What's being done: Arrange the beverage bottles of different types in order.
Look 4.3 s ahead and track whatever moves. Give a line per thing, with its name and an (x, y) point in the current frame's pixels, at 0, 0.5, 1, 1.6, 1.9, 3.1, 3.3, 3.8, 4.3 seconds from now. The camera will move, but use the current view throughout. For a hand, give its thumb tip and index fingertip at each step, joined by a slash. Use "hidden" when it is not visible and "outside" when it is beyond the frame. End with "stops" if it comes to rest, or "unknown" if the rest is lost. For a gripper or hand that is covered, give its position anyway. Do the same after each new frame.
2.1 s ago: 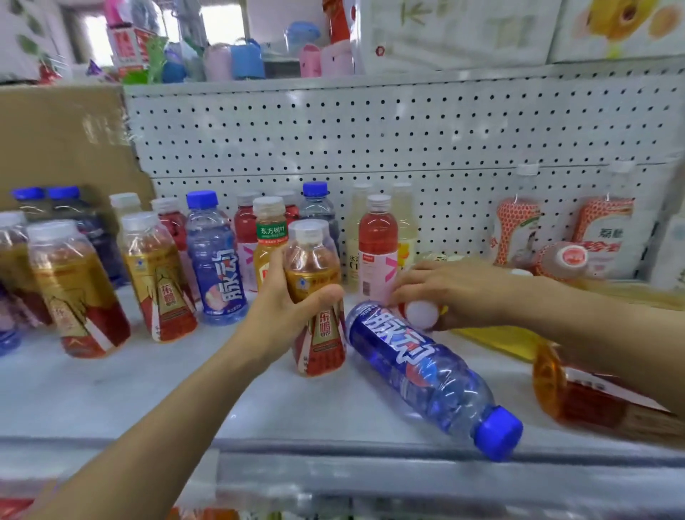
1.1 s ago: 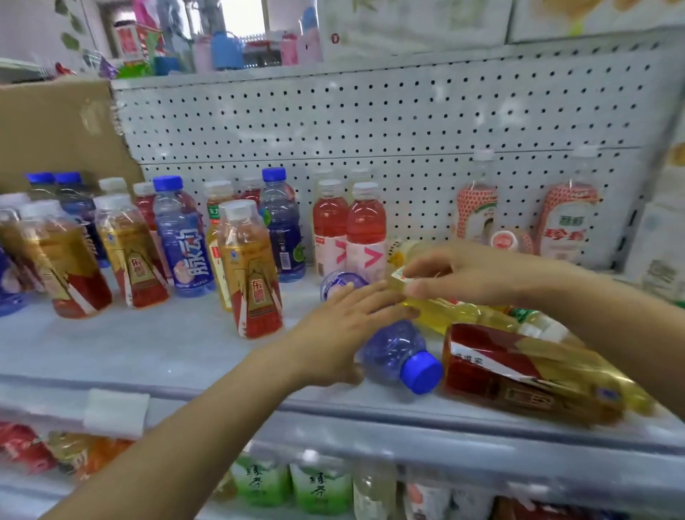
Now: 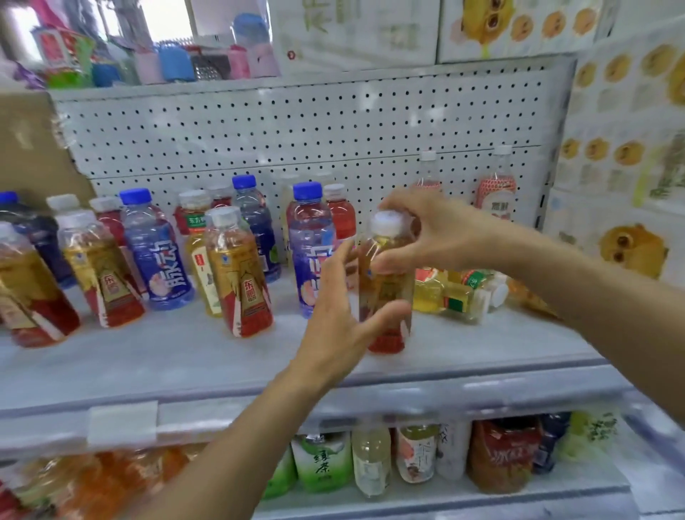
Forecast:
gold and red Dongpeng energy drink bottle: (386, 284) (283, 286) (267, 284) stops
yellow Oriental Leaf tea bottle: (430, 292) (410, 284) (369, 285) (330, 274) (324, 275) stops
pale yellow drink bottle: (390, 246) (390, 246) (384, 253) (379, 260) (389, 255) (385, 209) stops
pink lychee soda bottle: (457, 233) (457, 233) (457, 233) (457, 233) (457, 233) (462, 206) (473, 183) stops
yellow Oriental Leaf tea bottle: (471, 292) (471, 292) (471, 292) (471, 292) (471, 292) (471, 292) (473, 273) (481, 251) (436, 233)
yellow Oriental Leaf tea bottle: (530, 263) (530, 263) (530, 263) (530, 263) (530, 263) (530, 263) (530, 263) (525, 264) (482, 228)
left hand: (409, 301)/(354, 236) (312, 293)/(257, 242) (317, 288)/(251, 236) (356, 291)/(308, 236) (412, 283)/(398, 221) (418, 236)/(412, 185) (446, 285)/(482, 259) (474, 272)/(468, 237) (429, 205)/(418, 202)
right hand: (371, 263)/(377, 227) (458, 309)/(464, 269) (358, 213)/(356, 191) (396, 293)/(392, 260) (397, 258)/(394, 235) (462, 181)/(463, 168) (486, 192)/(481, 180) (567, 286)/(550, 264) (471, 192)/(481, 181)

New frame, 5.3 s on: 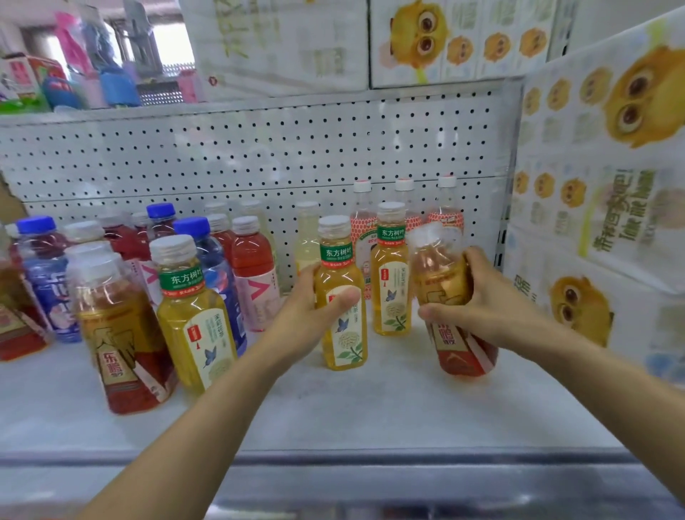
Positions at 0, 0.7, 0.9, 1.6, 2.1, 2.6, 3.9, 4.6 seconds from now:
yellow Oriental Leaf tea bottle: (340, 295) (343, 289) (343, 289) (273, 326) outside outside outside outside
yellow Oriental Leaf tea bottle: (392, 271) (392, 271) (393, 271) (371, 305) (57, 457) outside outside outside
gold and red Dongpeng energy drink bottle: (452, 302) (470, 273) (470, 273) (470, 273) (470, 273) hidden hidden hidden
left hand: (356, 288)/(333, 258) (360, 283)/(326, 255) (360, 283)/(334, 269) (288, 297)/(277, 275) outside outside outside outside
right hand: (415, 308)/(443, 267) (377, 282)/(416, 214) (372, 279)/(404, 244) (346, 310)/(369, 266) outside/(92, 393) outside outside outside

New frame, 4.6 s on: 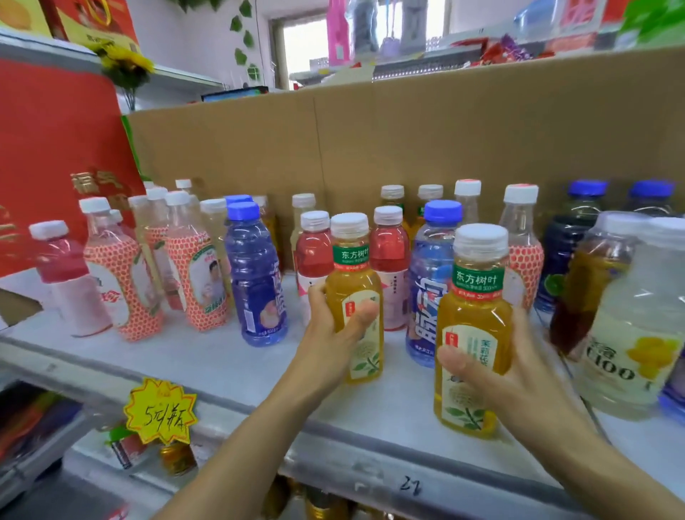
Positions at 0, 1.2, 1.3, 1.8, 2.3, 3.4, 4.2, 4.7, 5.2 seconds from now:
yellow Oriental Leaf tea bottle: (473, 335) (406, 317) (406, 317) (406, 317) (406, 317) (406, 317) hidden hidden hidden
pink lychee soda bottle: (518, 252) (503, 282) (515, 287) (596, 343) (633, 350) outside hidden hidden hidden
pink lychee soda bottle: (467, 204) (467, 204) (467, 204) (471, 266) (524, 301) (656, 383) hidden hidden hidden
left hand: (371, 294)/(341, 270) (378, 251)/(355, 201) (386, 227)/(367, 179) (501, 184)/(475, 176) (561, 215)/(532, 215) (673, 205)/(663, 245) unknown
right hand: (443, 357)/(477, 305) (493, 219)/(500, 223) (510, 223)/(512, 234) (595, 263)/(598, 269) (657, 266)/(619, 262) outside unknown

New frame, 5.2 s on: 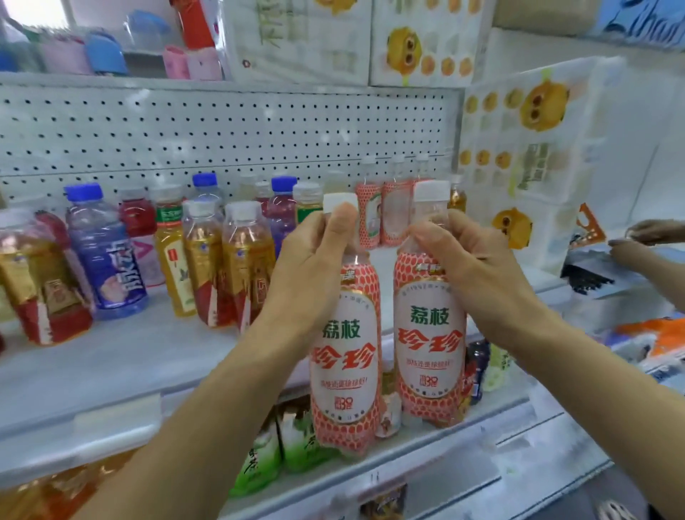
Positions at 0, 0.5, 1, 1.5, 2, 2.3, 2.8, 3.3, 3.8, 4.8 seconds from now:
gold and red Dongpeng energy drink bottle: (249, 266) (249, 266) (249, 266) (249, 266) (249, 266) (249, 266) (249, 266) (251, 269) (252, 269) outside
gold and red Dongpeng energy drink bottle: (457, 195) (457, 195) (457, 195) (455, 214) (432, 224) (426, 224) (419, 227) (382, 246) (396, 237) (167, 418)
pink lychee soda bottle: (430, 311) (481, 227) (483, 220) (489, 215) (440, 207) (431, 207) (435, 205) (435, 205) (435, 205) hidden
pink lychee soda bottle: (345, 327) (412, 232) (403, 208) (402, 173) (402, 173) (402, 173) (402, 173) (402, 173) (402, 173) hidden
left hand: (346, 201)/(356, 247) (404, 162)/(403, 185) (404, 163)/(395, 179) (471, 188)/(447, 183) (444, 197)/(419, 189) (442, 193)/(406, 189) (403, 212)/(386, 204) (289, 265)/(222, 256) (286, 269)/(248, 262) (71, 503)/outside
right hand: (417, 222)/(411, 245) (483, 172)/(473, 181) (483, 176)/(477, 181) (497, 173)/(492, 177) (439, 171)/(439, 176) (431, 185)/(439, 165) (410, 226)/(407, 199) (365, 260)/(379, 228) (379, 257)/(387, 223) (130, 483)/(152, 374)

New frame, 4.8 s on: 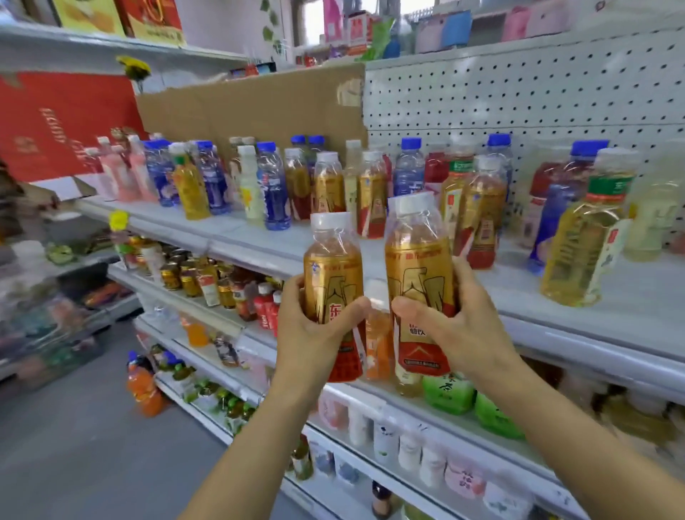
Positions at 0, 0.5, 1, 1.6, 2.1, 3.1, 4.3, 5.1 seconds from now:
gold and red Dongpeng energy drink bottle: (334, 298) (119, 266) (78, 216) (44, 194) (59, 169) (88, 155) stops
gold and red Dongpeng energy drink bottle: (421, 285) (203, 256) (135, 207) (93, 187) (82, 173) (64, 171) (91, 175) (91, 175)
red vitamin water bottle with pink label: hidden hidden hidden (113, 163) (113, 163) (113, 163) (113, 163) (98, 174)
left hand: (368, 301)/(330, 280) (151, 268)/(135, 254) (98, 217)/(87, 211) (56, 196)/(55, 192) (71, 172)/(62, 166) (49, 161)/(63, 151) (102, 164)/(95, 148) (103, 172)/(104, 166)
right hand: (397, 301)/(421, 259) (173, 263)/(203, 237) (110, 209)/(134, 194) (70, 189)/(91, 180) (68, 175)/(84, 164) (48, 178)/(65, 166) (64, 174)/(82, 161) (86, 176)/(103, 167)

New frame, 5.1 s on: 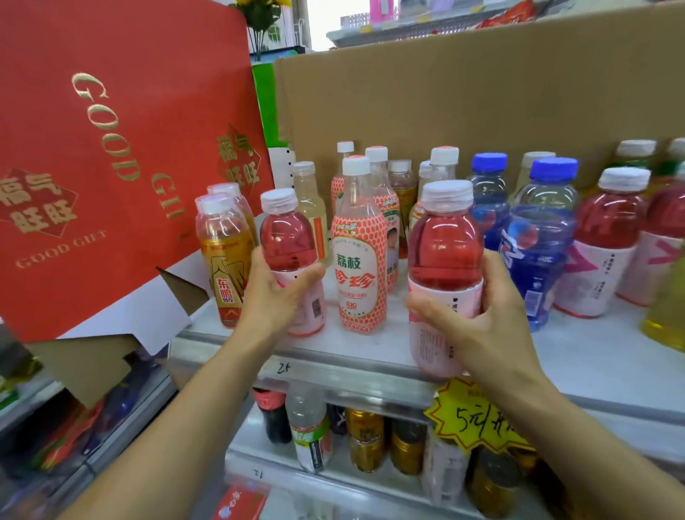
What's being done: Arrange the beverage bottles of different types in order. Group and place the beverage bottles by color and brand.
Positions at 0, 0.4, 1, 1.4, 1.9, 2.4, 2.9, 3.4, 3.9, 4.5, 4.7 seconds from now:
red vitamin water bottle with pink label: (445, 281) (474, 329) outside hidden hidden hidden hidden hidden outside outside outside
red vitamin water bottle with pink label: (292, 264) (294, 315) (618, 497) outside hidden hidden hidden outside outside outside outside
left hand: (322, 259)/(288, 237) (336, 323)/(305, 281) outside/(617, 425) unknown
right hand: (409, 302)/(439, 255) (420, 347)/(468, 296) outside unknown

